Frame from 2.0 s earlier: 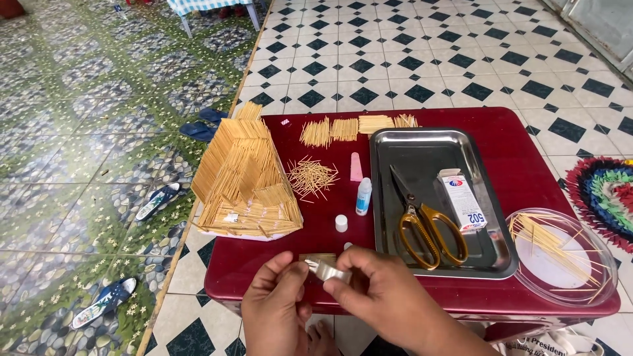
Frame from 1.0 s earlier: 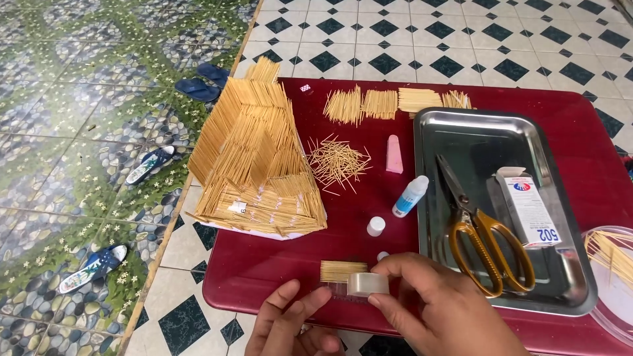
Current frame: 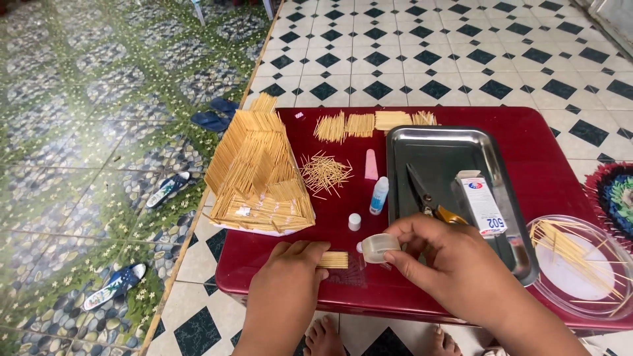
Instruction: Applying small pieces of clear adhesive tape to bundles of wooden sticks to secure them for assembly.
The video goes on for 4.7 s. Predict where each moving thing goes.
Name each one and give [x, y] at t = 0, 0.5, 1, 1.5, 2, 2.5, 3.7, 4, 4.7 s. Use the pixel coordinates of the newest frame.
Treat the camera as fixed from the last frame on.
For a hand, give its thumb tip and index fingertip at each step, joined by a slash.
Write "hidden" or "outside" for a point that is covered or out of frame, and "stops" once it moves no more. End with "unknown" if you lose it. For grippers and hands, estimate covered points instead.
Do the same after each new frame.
roll of clear tape: [380, 248] [404, 231] [422, 227] [422, 232] [425, 231] stops
flat bundle of wooden sticks: [331, 259] [336, 251] [364, 224] [380, 232] [378, 230] [389, 232] [388, 225] stops
left hand: [320, 274]/[325, 244] [336, 260]/[336, 264] [366, 218]/[370, 223] [380, 226]/[387, 224] [379, 227]/[386, 225] [383, 237]/[388, 205] [385, 236]/[383, 206] [387, 237]/[389, 225] [383, 236]/[397, 223]
right hand: [392, 260]/[386, 242] [415, 243]/[407, 226] [434, 237]/[425, 220] [435, 240]/[424, 220] [438, 238]/[427, 220] stops

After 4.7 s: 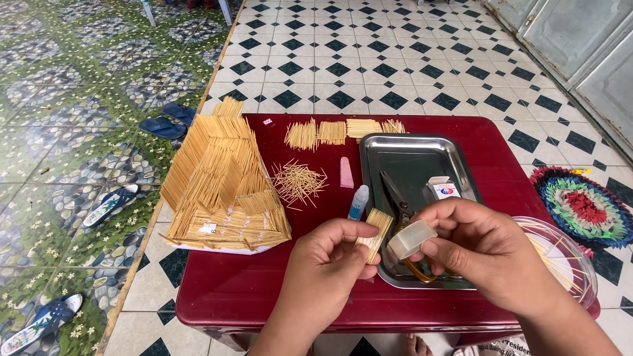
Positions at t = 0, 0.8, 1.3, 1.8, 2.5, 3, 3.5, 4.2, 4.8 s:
roll of clear tape: [412, 239] [419, 251] [415, 255] [415, 255] [411, 257] stops
flat bundle of wooden sticks: [374, 235] [384, 237] stops
right hand: [426, 246]/[412, 229] [438, 262]/[425, 238] [434, 267]/[421, 240] [433, 266]/[421, 242] [428, 269]/[415, 243] stops

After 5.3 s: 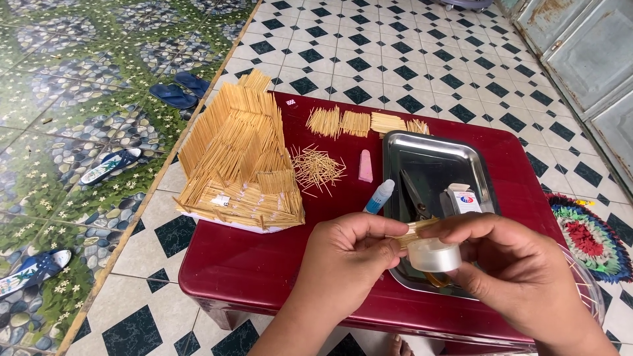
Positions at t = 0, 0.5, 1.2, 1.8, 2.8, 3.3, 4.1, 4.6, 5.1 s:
roll of clear tape: [434, 254] [431, 256] [429, 257] [430, 256] [439, 242] [443, 240] [449, 237] [450, 238] [447, 245]
flat bundle of wooden sticks: [410, 233] [408, 236] [404, 241] [406, 238] [408, 240] [409, 232] [394, 218] [400, 223] [407, 223]
left hand: [401, 253]/[409, 228] [392, 238]/[409, 228] [398, 241]/[411, 229] [403, 257]/[413, 231] [395, 235]/[411, 233] [394, 238]/[404, 225] [396, 236]/[394, 220] [397, 229]/[399, 224] [400, 236]/[401, 219]
right hand: [450, 269]/[441, 243] [446, 271]/[439, 245] [445, 273]/[437, 246] [446, 272]/[437, 244] [448, 257]/[446, 235] [452, 255]/[449, 229] [459, 246]/[450, 220] [461, 245]/[450, 221] [457, 253]/[448, 227]

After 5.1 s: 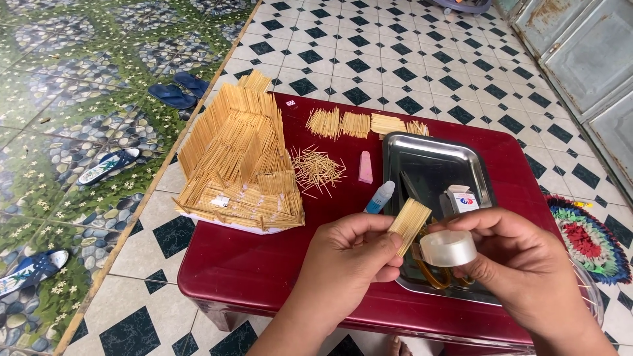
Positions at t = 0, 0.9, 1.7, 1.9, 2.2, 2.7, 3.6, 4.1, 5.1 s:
roll of clear tape: [447, 248] [444, 249] [442, 237] [442, 236] [444, 223] [478, 215] [444, 226] [449, 224] [449, 227]
flat bundle of wooden sticks: [408, 225] [413, 238] [405, 234] [402, 232] [403, 227] [389, 198] [408, 213] [412, 216] [411, 221]
left hand: [401, 239]/[401, 222] [412, 247]/[415, 250] [388, 238]/[391, 247] [384, 233]/[395, 236] [385, 227]/[395, 229] [383, 221]/[381, 196] [392, 224]/[399, 213] [393, 228]/[403, 211] [398, 234]/[403, 218]
right hand: [458, 256]/[449, 230] [460, 262]/[453, 229] [451, 245]/[458, 226] [460, 244]/[461, 229] [456, 237]/[453, 210] [495, 217]/[485, 195] [468, 230]/[445, 203] [475, 230]/[452, 201] [472, 232]/[449, 206]

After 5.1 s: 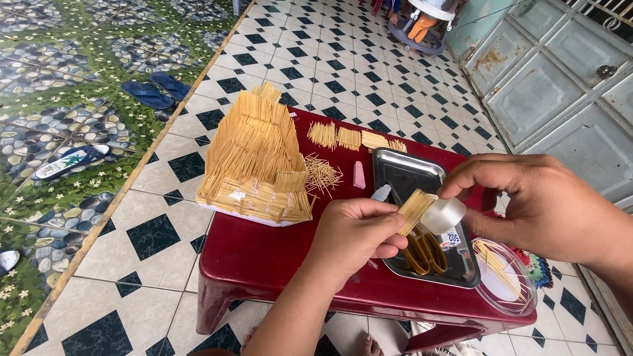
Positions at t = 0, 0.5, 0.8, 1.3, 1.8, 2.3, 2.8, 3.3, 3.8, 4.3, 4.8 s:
roll of clear tape: [443, 215] [440, 217] [443, 216] [445, 215] [445, 214] [444, 212] [444, 213] [444, 212] [444, 214] [455, 210] [468, 197]
flat bundle of wooden sticks: [413, 211] [412, 213] [411, 213] [405, 203] [402, 208] [399, 204] [405, 209] [402, 204] [403, 206] [402, 206] [409, 211]
left hand: [405, 220]/[405, 210] [408, 222]/[407, 213] [402, 214]/[405, 209] [397, 214]/[397, 181] [397, 224]/[411, 203] [396, 221]/[405, 196] [401, 222]/[401, 203] [398, 220]/[399, 203] [395, 221]/[403, 201] [399, 218]/[401, 196] [408, 219]/[403, 216]
right hand: [458, 218]/[444, 199] [454, 220]/[440, 202] [457, 222]/[443, 198] [461, 222]/[445, 198] [459, 220]/[444, 196] [461, 219]/[444, 196] [458, 219]/[444, 197] [458, 218]/[443, 196] [460, 219]/[443, 198] [474, 212]/[458, 194] [488, 203]/[473, 184]

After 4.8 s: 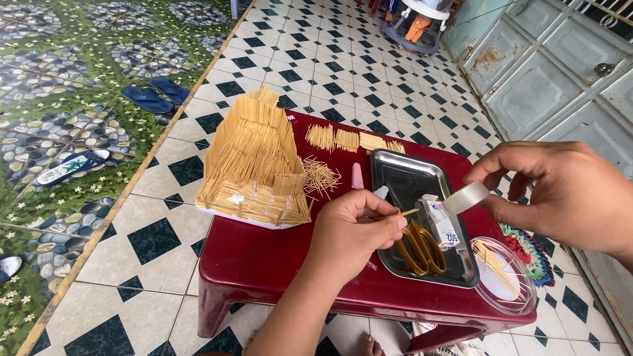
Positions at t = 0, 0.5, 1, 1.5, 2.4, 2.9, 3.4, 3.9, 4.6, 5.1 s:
roll of clear tape: [465, 198] [469, 187] [449, 189] [429, 199] stops
flat bundle of wooden sticks: [405, 213] [409, 233] [418, 228] [421, 222] [420, 219] stops
left hand: [404, 220]/[400, 218] [399, 225]/[400, 203] [405, 226]/[405, 211] stops
right hand: [485, 204]/[469, 184] [485, 196]/[475, 174] [467, 196]/[458, 179] [445, 207]/[436, 189] [444, 206]/[438, 189] [442, 209]/[438, 189] stops

